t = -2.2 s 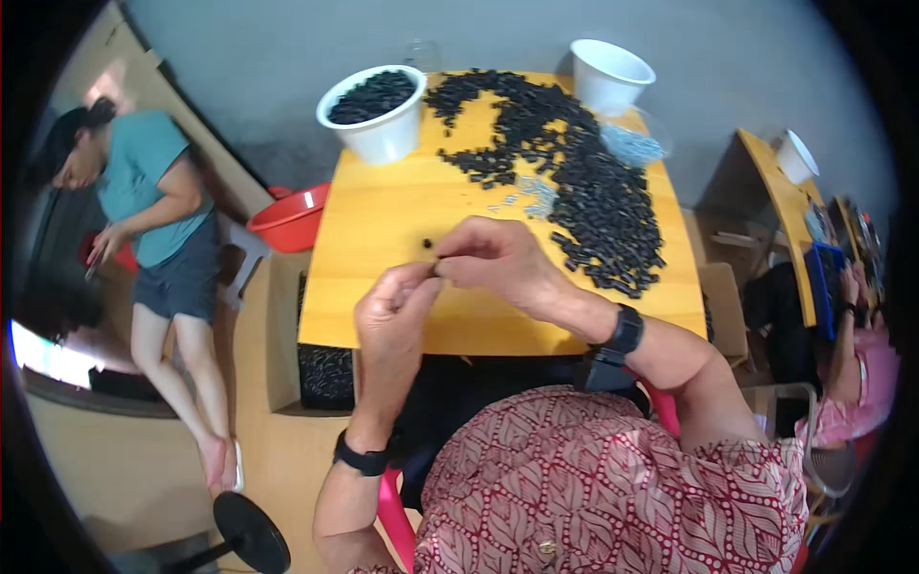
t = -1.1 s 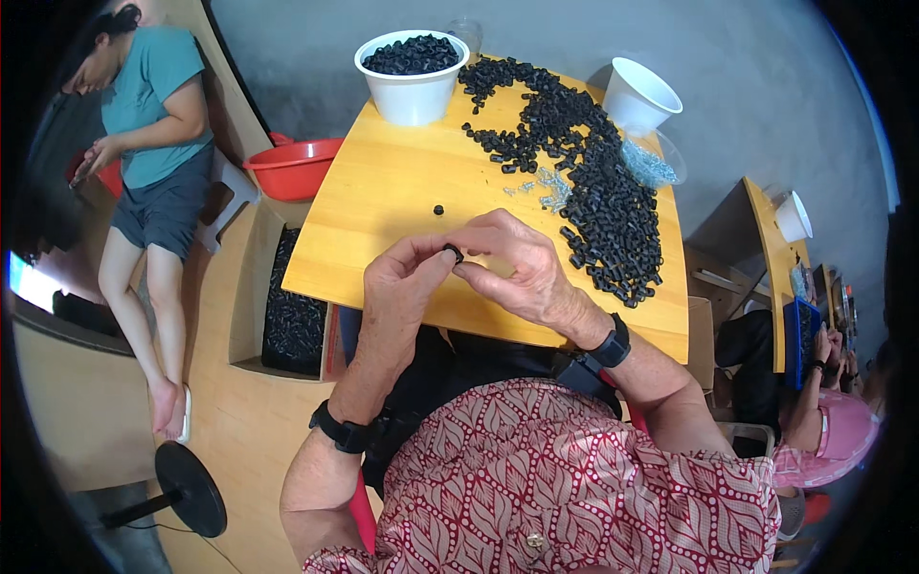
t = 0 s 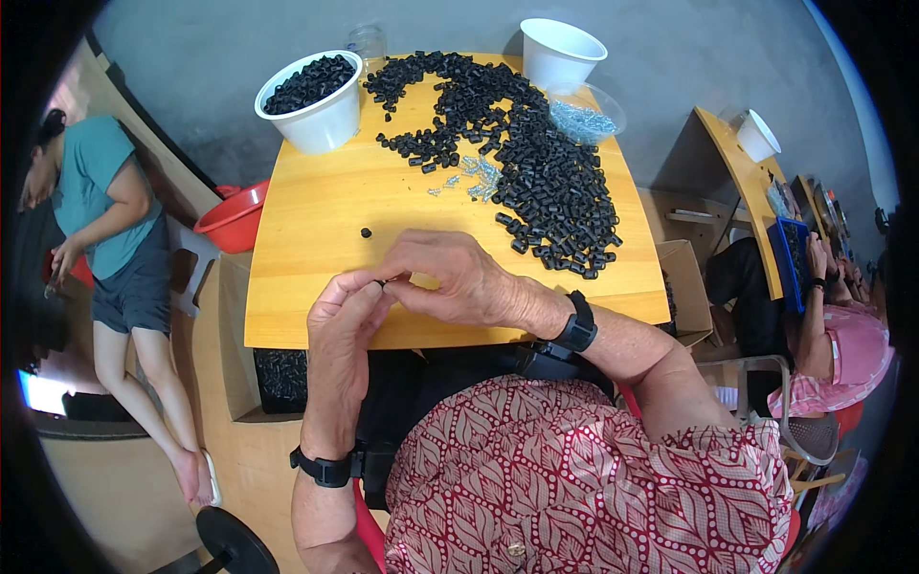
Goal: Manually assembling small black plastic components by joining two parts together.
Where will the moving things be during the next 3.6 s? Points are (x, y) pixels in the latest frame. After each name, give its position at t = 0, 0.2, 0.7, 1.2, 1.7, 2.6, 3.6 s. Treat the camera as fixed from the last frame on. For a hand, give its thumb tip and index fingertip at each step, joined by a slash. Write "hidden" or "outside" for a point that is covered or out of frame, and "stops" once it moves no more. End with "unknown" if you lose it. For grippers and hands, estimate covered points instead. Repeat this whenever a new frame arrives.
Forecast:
black plastic cap: (379, 286) (375, 286) (373, 284) (371, 282) (372, 283) (402, 279) (409, 277)
small metal spring: hidden hidden hidden hidden (460, 184) (433, 224) (418, 282)
left hand: (371, 282)/(379, 271) (364, 285)/(368, 276) (377, 289)/(385, 279) (366, 282)/(375, 280) (368, 285)/(374, 278) (405, 289)/(404, 273) (410, 287)/(410, 274)
right hand: (394, 288)/(385, 276) (392, 295)/(382, 278) (392, 301)/(386, 283) (488, 142)/(487, 146) (475, 176)/(470, 174) (445, 226)/(443, 221) (430, 289)/(420, 277)

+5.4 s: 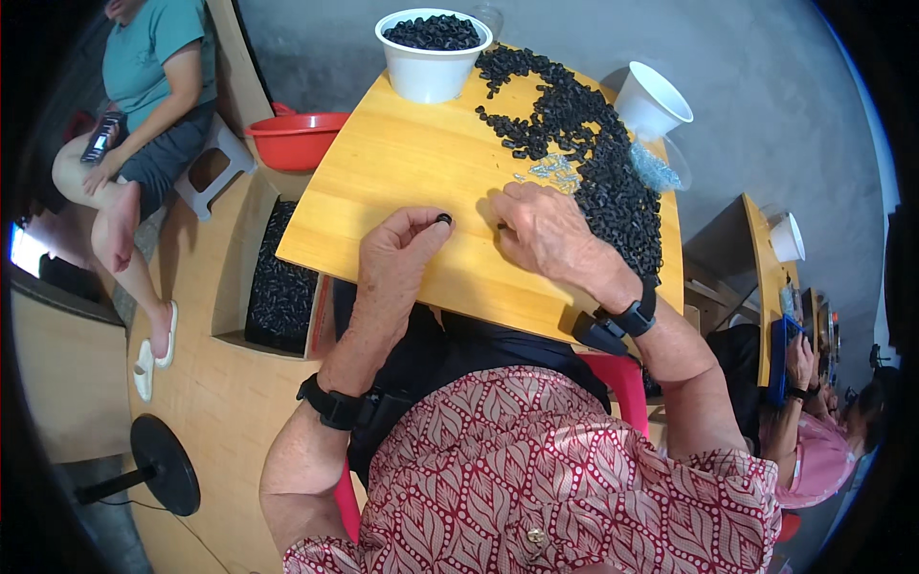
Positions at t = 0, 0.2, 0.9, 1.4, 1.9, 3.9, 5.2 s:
black plastic cap: (444, 220) (448, 220) (456, 226) (486, 245) (483, 238) (503, 239) (507, 244)
left hand: (445, 227)/(448, 216) (450, 227)/(450, 217) (457, 236)/(458, 224) (488, 254)/(489, 242) (474, 243)/(482, 230) (495, 248)/(499, 236) (487, 239)/(494, 228)
right hand: (508, 227)/(502, 220) (516, 232)/(513, 225) (515, 242)/(509, 232) (501, 249)/(483, 218) (501, 247)/(497, 230) (499, 264)/(514, 230) (503, 254)/(521, 237)

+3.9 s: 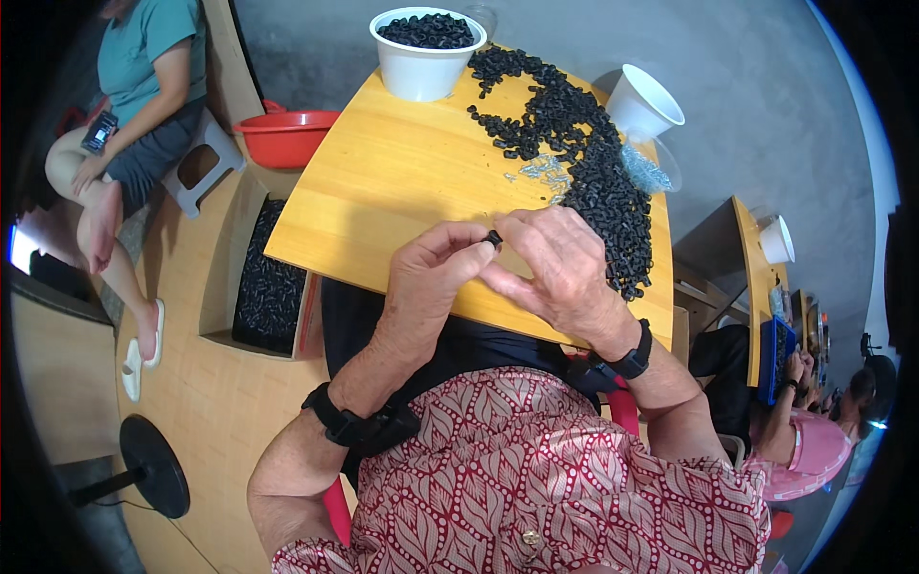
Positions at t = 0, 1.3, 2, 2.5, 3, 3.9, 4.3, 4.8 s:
pile of black plastic caps: (610, 208) (610, 208) (610, 208) (610, 208) (610, 208) (622, 211) (622, 203) (632, 205)
left hand: (484, 247)/(488, 235) (476, 238)/(483, 227) (209, 204)/(193, 186) (254, 189)/(254, 175) (513, 244)/(527, 197) (595, 343)/(619, 291) (584, 330)/(605, 278) (579, 327)/(606, 274)
right hand: (488, 263)/(503, 229) (492, 253)/(511, 236) (533, 219)/(532, 193) (629, 198)/(635, 191) (639, 258)/(662, 220) (613, 206)/(629, 193) (633, 200)/(631, 191) (663, 204)/(654, 190)

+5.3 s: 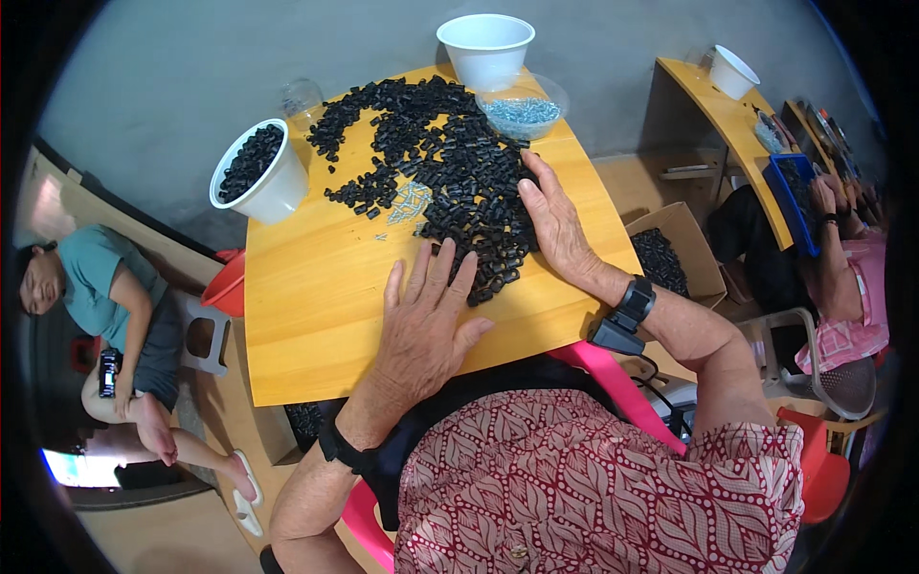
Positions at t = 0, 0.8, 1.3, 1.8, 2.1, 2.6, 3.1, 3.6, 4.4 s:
left hand: (486, 323)/(468, 257) (358, 302)/(348, 279) (353, 286)/(346, 266) (337, 279)/(333, 262) (337, 266)/(333, 248) (354, 276)/(353, 256) (370, 264)/(369, 246) (370, 283)/(369, 268) (345, 265)/(352, 252)
right hand: (527, 182)/(528, 153) (533, 205)/(532, 164) (533, 211)/(525, 181) (509, 198)/(499, 179) (481, 162)/(471, 146) (533, 131)/(520, 105) (521, 115)/(513, 95) (391, 197)/(392, 191) (364, 245)/(358, 237)

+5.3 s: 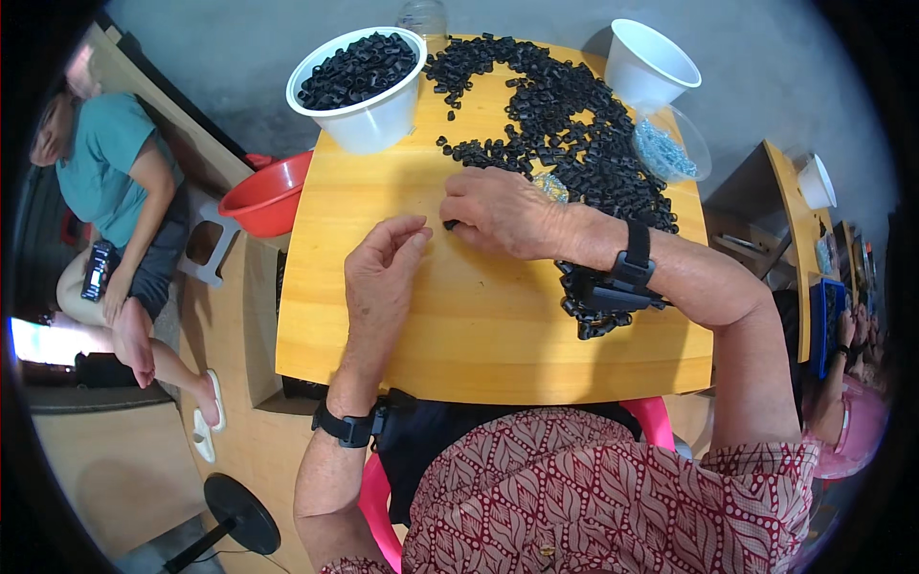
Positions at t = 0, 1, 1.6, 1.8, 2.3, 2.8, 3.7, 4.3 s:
black plastic cap: (451, 222) (457, 256) (430, 259) (434, 262) (450, 271) stops
tangled metal springs: hidden hidden hidden hidden (517, 211) (516, 230) (519, 230) (542, 235)
left hand: (421, 236)/(421, 218) (438, 250)/(450, 243) (433, 265)/(437, 255) (432, 272)/(433, 260) (447, 279)/(448, 268) (449, 279)/(450, 269) unknown
right hand: (463, 233)/(456, 218) (459, 265)/(453, 245) (523, 191)/(519, 176) (540, 193)/(540, 189) (525, 216)/(529, 212) (530, 232)/(528, 220) (533, 226)/(532, 221) (556, 237)/(550, 223)

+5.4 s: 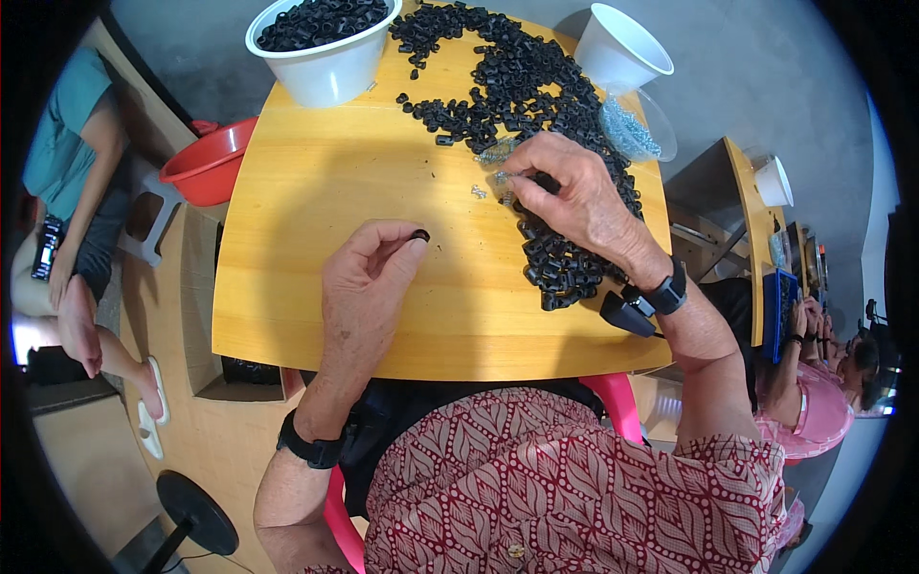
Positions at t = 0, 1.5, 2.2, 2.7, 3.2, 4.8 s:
tangled metal springs: (498, 178) (483, 179) (487, 159) (490, 157) (493, 155) hidden
right hand: (514, 189)/(512, 176) (499, 183)/(498, 174) (511, 170)/(515, 161) (478, 200)/(497, 183) (506, 166)/(513, 148) (487, 171)/(473, 146)

